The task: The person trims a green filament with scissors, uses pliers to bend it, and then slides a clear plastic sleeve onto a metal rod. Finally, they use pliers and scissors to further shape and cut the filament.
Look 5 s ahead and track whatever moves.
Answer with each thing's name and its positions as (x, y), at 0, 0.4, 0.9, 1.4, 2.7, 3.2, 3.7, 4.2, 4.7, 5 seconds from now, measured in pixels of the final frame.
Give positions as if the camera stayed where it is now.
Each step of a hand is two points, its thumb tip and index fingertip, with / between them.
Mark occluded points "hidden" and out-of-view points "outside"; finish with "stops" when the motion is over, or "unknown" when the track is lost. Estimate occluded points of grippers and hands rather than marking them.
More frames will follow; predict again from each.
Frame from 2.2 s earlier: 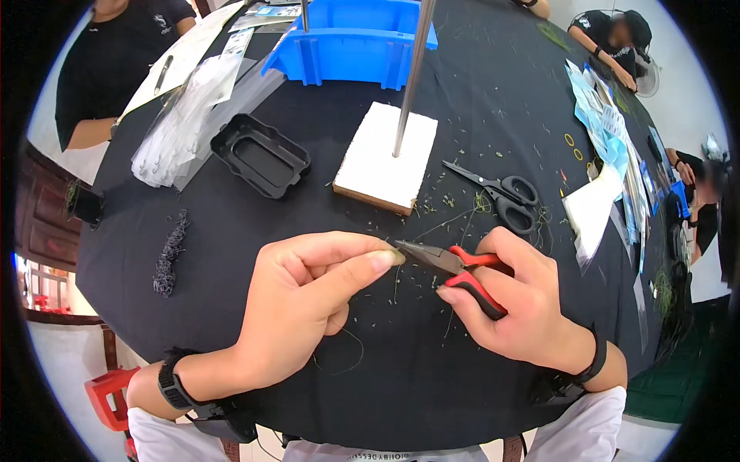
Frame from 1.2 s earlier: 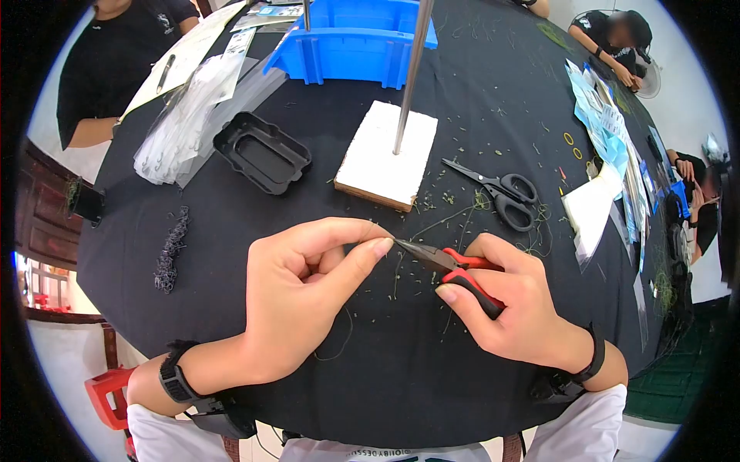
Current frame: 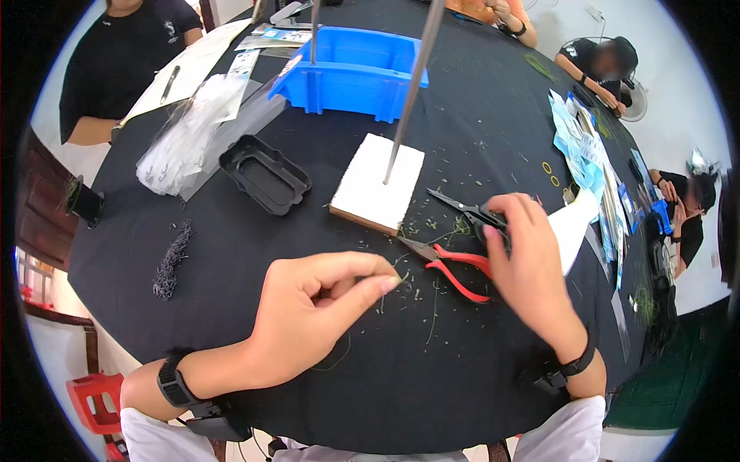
black scissors: (474, 215) (475, 221) (428, 297) (421, 299) (421, 302) (422, 304) (419, 316) (443, 290) (450, 229) (433, 220)
green filament with hook: (400, 281) (383, 259) (392, 268) (393, 274) (392, 275) (394, 279) (387, 272) (392, 273) (403, 286) (416, 284)
left hand: (384, 282)/(385, 278) (367, 260)/(370, 256) (369, 269)/(374, 266) (372, 272)/(375, 267) (368, 269)/(375, 265) (374, 277)/(378, 276) (373, 268)/(377, 272) (372, 273)/(374, 270) (381, 286)/(382, 277) (399, 286)/(404, 284)
right hand: (495, 230)/(498, 210) (486, 243)/(494, 226) (431, 357)/(434, 317) (428, 357)/(432, 323) (428, 360)/(441, 328) (437, 350)/(447, 325) (433, 346)/(444, 330) (432, 351)/(444, 309) (471, 259)/(482, 218) (425, 292)/(433, 275)

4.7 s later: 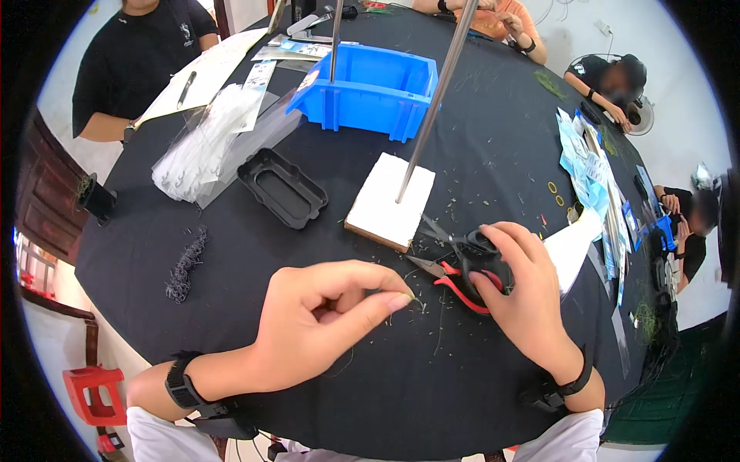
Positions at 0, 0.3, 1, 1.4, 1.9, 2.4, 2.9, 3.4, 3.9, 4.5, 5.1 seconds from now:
black scissors: (458, 247) (443, 233) stops
green filament with hook: (414, 300) (425, 298) (389, 308) (377, 342) (384, 402) (392, 404) (416, 375) (536, 124) (510, 45) (510, 47) (501, 33)
left hand: (394, 300)/(394, 292) (410, 300)/(414, 298) (309, 344)/(306, 332) (312, 374)/(313, 365) (370, 410)/(374, 384) (381, 409)/(383, 375) (406, 387)/(410, 388) (541, 215)/(526, 220) (521, 158)/(511, 173) (514, 160)/(509, 171) (466, 64)/(444, 61)
right hand: (476, 276)/(488, 238) (433, 306)/(442, 291) (502, 261)/(501, 261) (434, 351)/(437, 347) (400, 411)/(403, 402) (409, 410)/(402, 401) (431, 374)/(421, 360) (563, 32)/(538, 39) outside outside outside

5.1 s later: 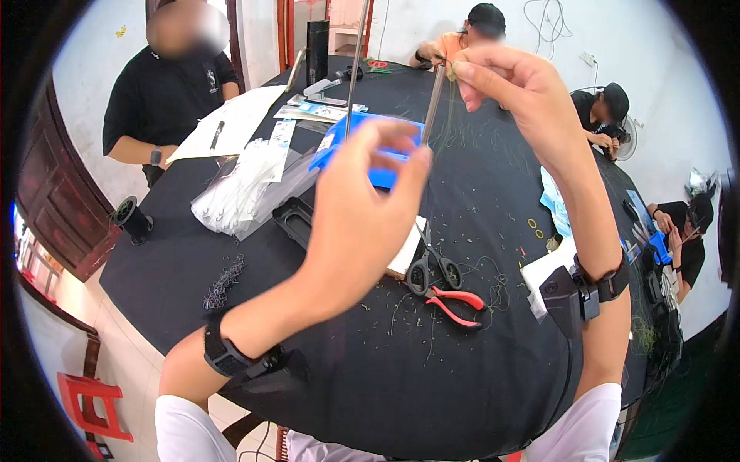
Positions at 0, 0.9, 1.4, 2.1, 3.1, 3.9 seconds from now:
green filament with hook: (450, 125) (447, 75) (444, 65) (444, 69) (446, 77) (438, 93)
left hand: (425, 152)/(417, 147) (441, 73)/(442, 62) (435, 80)/(437, 54) (439, 81)/(443, 53) (437, 79)/(442, 56) (437, 77)/(434, 63)
right hand: (460, 71)/(445, 69) (459, 64)/(447, 66) (464, 61)/(450, 61) (465, 71)/(449, 63) (451, 86)/(444, 78) (444, 104)/(439, 107)

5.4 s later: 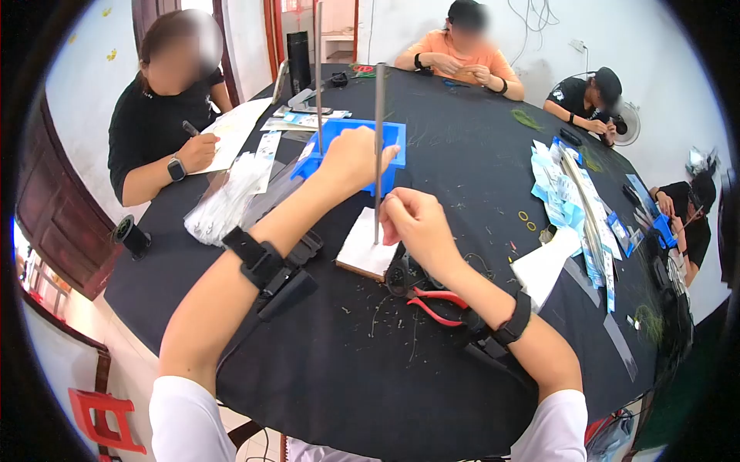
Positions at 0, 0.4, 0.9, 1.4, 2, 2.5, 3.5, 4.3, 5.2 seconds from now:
clear plastic sleeve: hidden (390, 152) (358, 151) (373, 174) (330, 102) (340, 9) (385, 94) (388, 122) (391, 133)
left hand: (396, 151)/(373, 154) (394, 150)/(384, 149) (354, 123)/(355, 139) (372, 149)/(370, 171) (339, 104)/(344, 108) (380, 28)/(376, 45) (397, 150)/(399, 151) (392, 177)/(393, 182) (394, 212)/(395, 213)
right hand: (389, 200)/(386, 223) (387, 202)/(388, 221) (389, 196)/(396, 160) (383, 191)/(379, 195) (383, 192)/(370, 190) (383, 193)/(369, 193) (388, 186)/(386, 200) (394, 196)/(387, 209) (415, 98)/(407, 91)

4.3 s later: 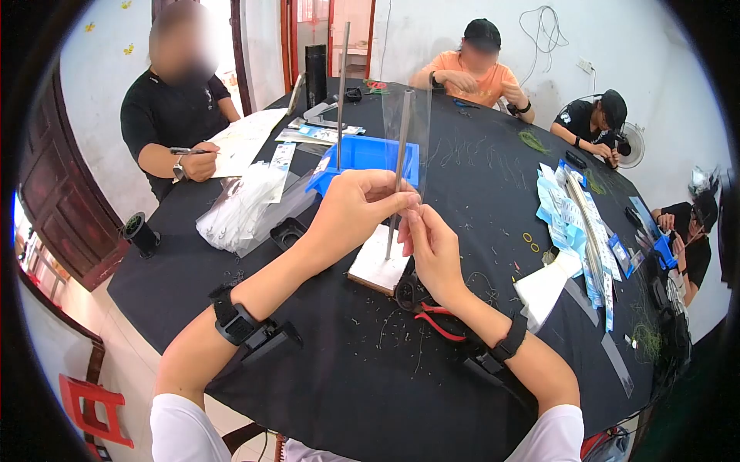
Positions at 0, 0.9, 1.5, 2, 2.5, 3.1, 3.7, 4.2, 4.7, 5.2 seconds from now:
clear plastic sleeve: (407, 144) (410, 155) (417, 160) (413, 154) (441, 61) (407, 159) (380, 187) (269, 211) (276, 204) (274, 218)
left hand: (410, 197)/(410, 202) (408, 230)/(409, 230) (407, 231)/(408, 232) (410, 242)/(406, 234) (402, 237)/(398, 229) (368, 196)/(388, 199) (303, 249)/(318, 253) (232, 215)/(230, 210) (257, 224)/(251, 210) (379, 301)/(377, 305)
right hand: (409, 214)/(401, 226) (438, 126)/(429, 118) (421, 98)/(413, 97) (423, 92)/(415, 87) outside (402, 275)/(418, 244) (384, 207)/(393, 208) (397, 208)/(400, 197) (492, 235)/(495, 234) (484, 256)/(482, 249)

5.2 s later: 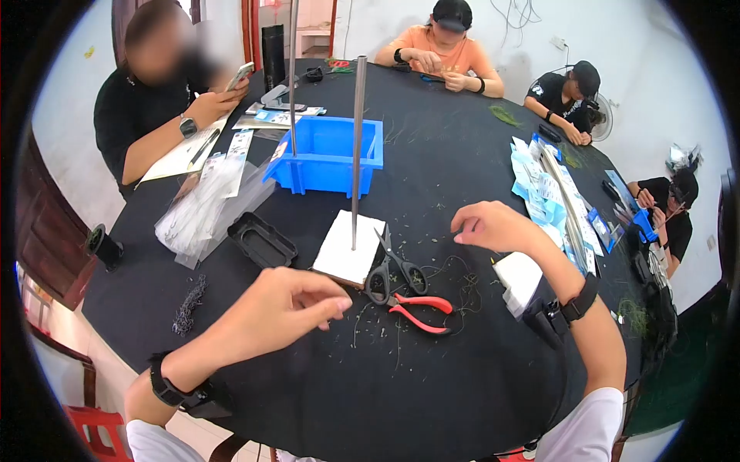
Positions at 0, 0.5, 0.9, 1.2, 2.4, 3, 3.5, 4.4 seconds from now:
green filament with hook: hidden hidden hidden (421, 140) (355, 315) (334, 319) stops
left hand: (345, 303)/(345, 305) (344, 313)/(357, 323) (346, 318)/(359, 328) (347, 320)/(360, 330) (342, 327)/(353, 312) (319, 300)/(329, 310) (316, 288)/(339, 284) (331, 305)/(341, 311)
right hand: (460, 239)/(457, 231) (440, 167)/(447, 173) (434, 142)/(437, 145) (423, 137)/(429, 139) (360, 308)/(355, 302) (349, 321)/(339, 313) (353, 319)/(352, 310) (364, 315)/(355, 303)

